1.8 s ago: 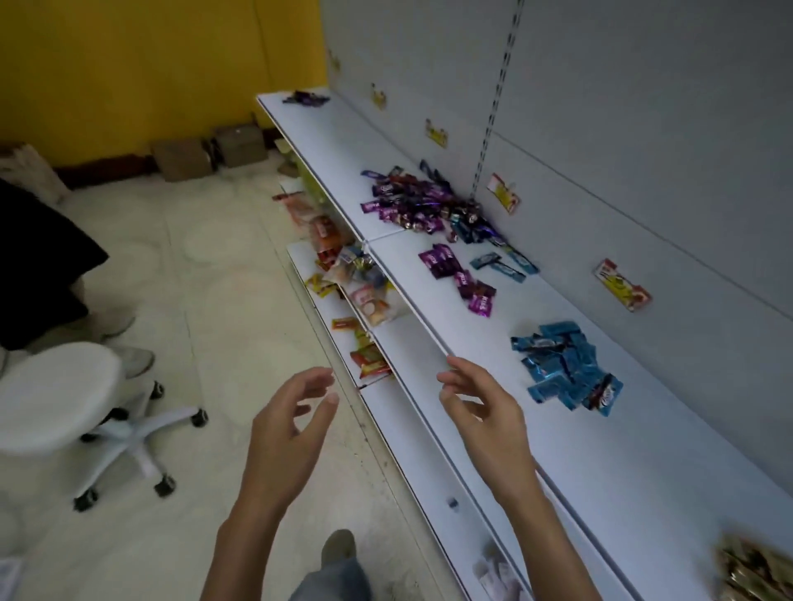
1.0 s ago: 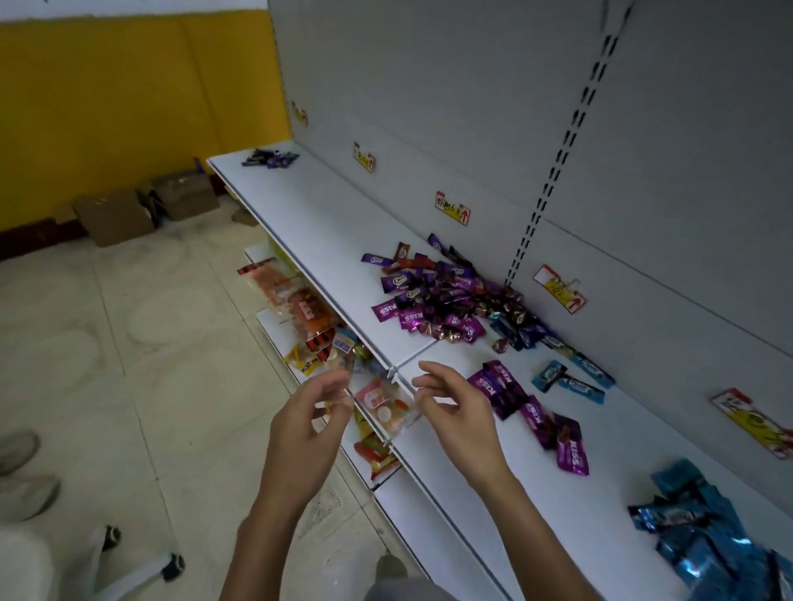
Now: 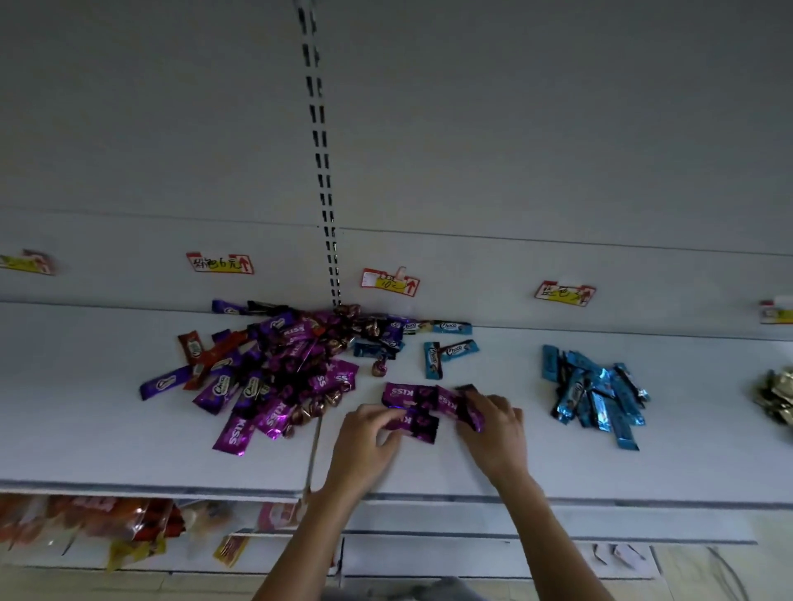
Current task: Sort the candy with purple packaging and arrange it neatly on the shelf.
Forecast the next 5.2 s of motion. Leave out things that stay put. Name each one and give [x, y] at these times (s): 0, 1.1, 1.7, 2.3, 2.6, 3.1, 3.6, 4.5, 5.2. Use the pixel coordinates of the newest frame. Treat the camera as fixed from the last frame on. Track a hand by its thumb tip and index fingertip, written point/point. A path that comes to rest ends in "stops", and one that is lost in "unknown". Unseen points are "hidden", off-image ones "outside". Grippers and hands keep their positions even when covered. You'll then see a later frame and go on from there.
magenta KISS candy packets: [411, 411] [356, 433] stops
magenta KISS candy packets: [460, 406] hidden hidden [403, 416] stops
bunch of blue candy bars: [458, 349] [458, 349] [447, 350] [429, 364] [425, 356] [366, 332] [394, 326] [378, 329] [399, 340]
bunch of blue candy bars: [369, 351] [369, 351] [405, 352] [401, 361] [380, 340] [294, 332] [320, 344] [314, 326] [344, 332]
left hand: [399, 429]/[407, 406] [420, 373]/[414, 354] [402, 370]/[405, 338] [382, 364]/[395, 340] [376, 344]/[370, 340] [284, 329]/[288, 310] [332, 336]/[321, 320] [326, 324]/[322, 341] [346, 334]/[359, 356]
right hand: [461, 420]/[468, 389] [461, 370]/[456, 335] [444, 352]/[448, 340] [430, 370]/[440, 356] [425, 367]/[430, 367] [359, 334]/[357, 317] [391, 327]/[390, 326] [373, 334]/[382, 329] [377, 339]/[384, 366]

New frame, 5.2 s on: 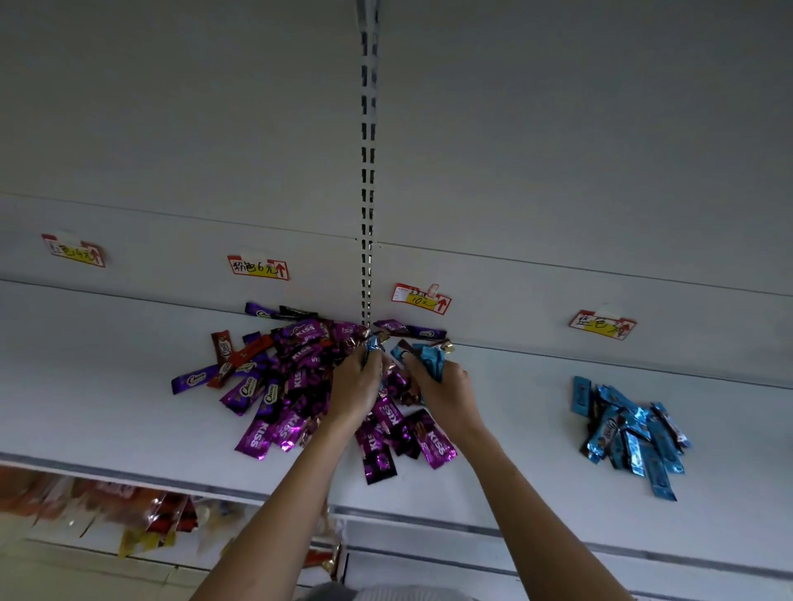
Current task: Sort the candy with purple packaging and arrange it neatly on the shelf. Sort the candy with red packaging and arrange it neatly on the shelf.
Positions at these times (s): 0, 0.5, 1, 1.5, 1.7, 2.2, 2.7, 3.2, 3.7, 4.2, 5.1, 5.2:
bunch of blue candy bars: [426, 358] [511, 419] [623, 519] [681, 465] [645, 450] [632, 431] [634, 439] [634, 439] [634, 439] hidden hidden hidden
bunch of blue candy bars: [372, 346] [404, 404] [471, 452] [578, 456] [584, 458] [578, 444] [613, 458] [613, 458] [613, 458] hidden hidden hidden
left hand: [375, 348]/[385, 371] [422, 416]/[429, 415] [503, 462]/[512, 450] [611, 471]/[607, 457] [622, 467]/[606, 438] [624, 453]/[603, 423] [474, 511]/[472, 484] outside/[143, 572] [223, 449]/[227, 429] [289, 405]/[297, 381] [302, 372]/[298, 341] [296, 370]/[291, 338]
right hand: [406, 356]/[410, 384] [502, 428]/[506, 436] [617, 533]/[622, 532] [709, 477]/[694, 462] [672, 454]/[657, 437] [660, 437]/[656, 408] [577, 451]/[567, 424] [381, 525]/[377, 492] [356, 429]/[356, 402] [361, 365]/[386, 339] [329, 368]/[328, 349] [332, 370]/[332, 360]

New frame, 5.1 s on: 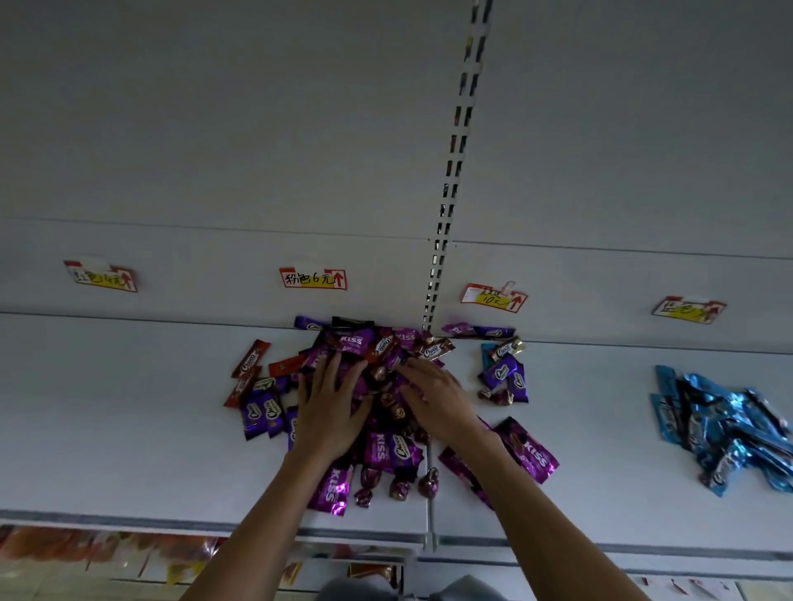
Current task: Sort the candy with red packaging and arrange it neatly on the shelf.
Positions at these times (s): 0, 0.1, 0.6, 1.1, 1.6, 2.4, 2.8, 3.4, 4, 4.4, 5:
blue candy bar: [488, 354] [488, 354] [488, 354] [488, 354] [488, 354] [465, 373] [462, 369] [451, 331] [519, 446] [610, 523] outside
gold and brown candy bars: [436, 349] [436, 349] [436, 349] [442, 371] [522, 350] [517, 355] [520, 368] [554, 365] [648, 476] outside outside
gold candy bar: hidden hidden hidden hidden [440, 361] hidden hidden hidden [538, 506] [646, 584] outside
left hand: [378, 391]/[361, 354] [366, 387]/[353, 352] [363, 374]/[360, 348] [399, 383]/[400, 366] [437, 357]/[437, 353] [464, 382]/[459, 357] [462, 382]/[449, 367] [473, 327]/[469, 341] [521, 428]/[534, 423] [627, 519]/[623, 552] outside
right hand: [404, 382]/[396, 361] [406, 384]/[400, 372] [416, 375]/[404, 373] [450, 380]/[442, 365] [502, 364]/[505, 352] [518, 377]/[494, 342] [509, 370]/[503, 372] [529, 361]/[523, 341] [602, 477]/[585, 455] [610, 586]/[633, 555] outside

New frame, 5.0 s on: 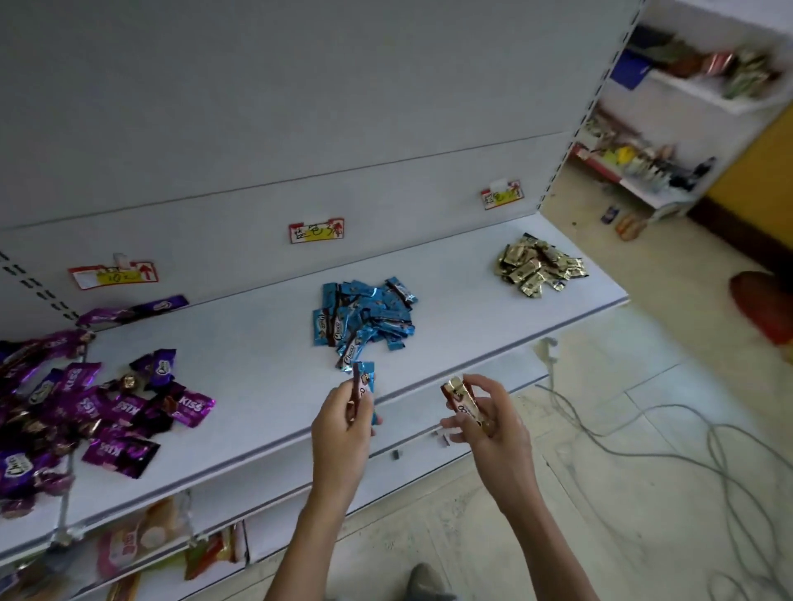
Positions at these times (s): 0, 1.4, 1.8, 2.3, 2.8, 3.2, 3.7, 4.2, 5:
blue candy bar: [363, 387] [457, 275] [403, 292] [358, 347] stops
gold and brown candy bars: [462, 401] [542, 247] [539, 251] [539, 251] hidden hidden hidden hidden hidden
gold candy bar: [465, 405] [541, 250] hidden hidden hidden hidden hidden hidden hidden
left hand: [369, 389]/[378, 386] [462, 270]/[459, 268] [412, 291]/[406, 286] [337, 322]/[332, 316] [247, 551]/[246, 530] outside outside outside outside
right hand: [462, 415]/[458, 380] [536, 253]/[533, 247] [486, 271]/[478, 263] [441, 296]/[432, 287] [321, 414]/[302, 415] [181, 569]/[142, 586] outside [48, 465]/[40, 443] [48, 467]/[12, 457]

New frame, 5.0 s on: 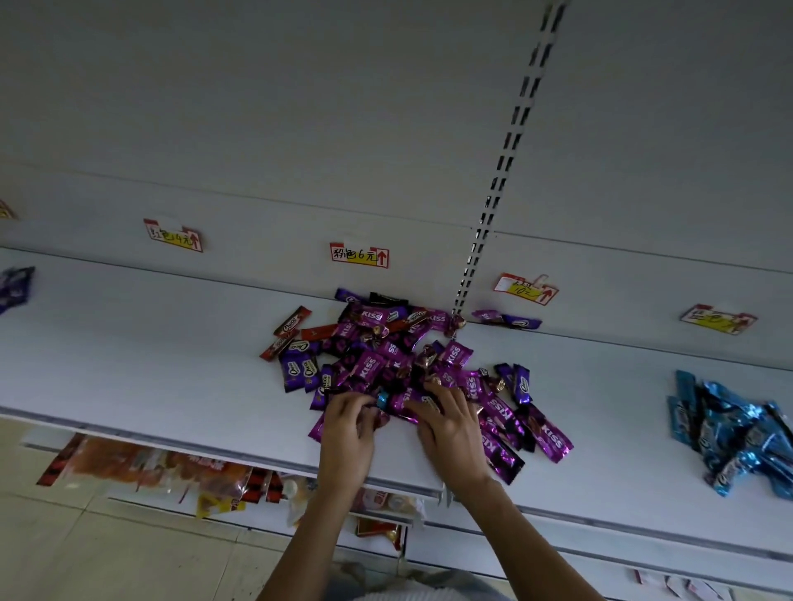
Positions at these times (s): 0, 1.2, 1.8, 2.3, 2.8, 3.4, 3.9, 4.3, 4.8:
left hand: [369, 410]/[370, 401] [406, 399]/[389, 376] [355, 368]/[340, 344] [344, 370]/[340, 355] [345, 375]/[342, 364] [317, 367]/[315, 350] [271, 373]/[279, 358] [288, 372]/[291, 361] [292, 372]/[299, 367]
right hand: [422, 424]/[410, 404] [398, 350]/[397, 316] [384, 321]/[387, 286] [388, 334]/[381, 314] [380, 334]/[374, 308] [365, 329]/[366, 288] [358, 332]/[354, 290] [353, 331]/[343, 288] [340, 337]/[333, 303]

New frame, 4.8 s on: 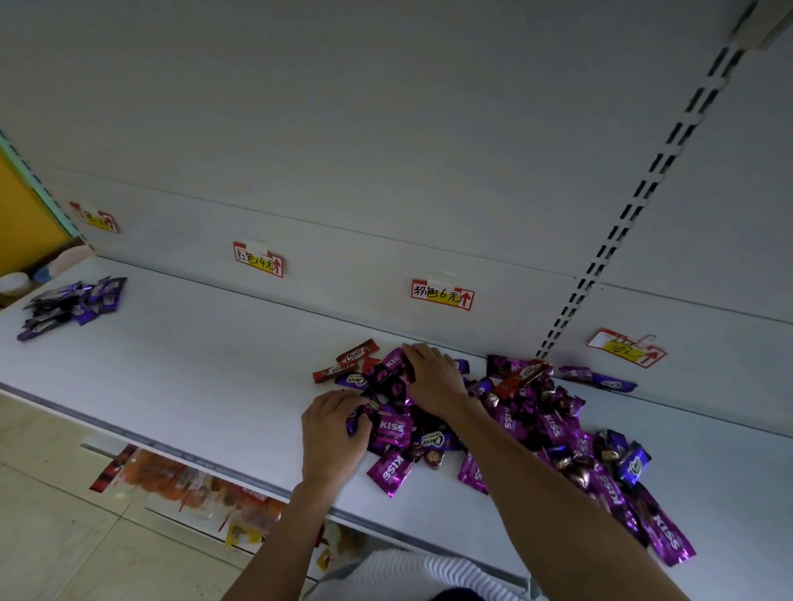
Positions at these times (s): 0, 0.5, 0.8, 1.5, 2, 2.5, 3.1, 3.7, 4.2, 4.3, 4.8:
blue candy bar: [505, 455] [505, 455] [500, 452] [488, 445] [488, 437] [502, 417] [485, 444] [471, 467] stops
bunch of purple candy bars: hidden hidden hidden [436, 448] [436, 448] [432, 432] [410, 395] [364, 387] [347, 375] [344, 378] [331, 373]
bunch of purple candy bars: hidden hidden hidden hidden hidden [476, 400] [465, 402] [469, 393] [464, 370] [455, 371] [484, 363]
left hand: [363, 412]/[367, 407] [372, 414]/[368, 402] [435, 444]/[429, 437] [427, 466]/[428, 443] [439, 472]/[434, 445] [424, 453]/[419, 429] [418, 406]/[404, 395] [380, 391]/[362, 387] [360, 382]/[343, 377] [359, 387]/[339, 380] [342, 371]/[340, 370]
right hand: [410, 378]/[405, 340] [456, 392]/[457, 363] [490, 435]/[490, 399] [478, 473]/[484, 441] [470, 443]/[498, 427] [506, 438]/[505, 421] [455, 431]/[466, 411] [467, 417]/[460, 399] [455, 373]/[467, 363] [446, 374]/[464, 373] [474, 358]/[478, 365]

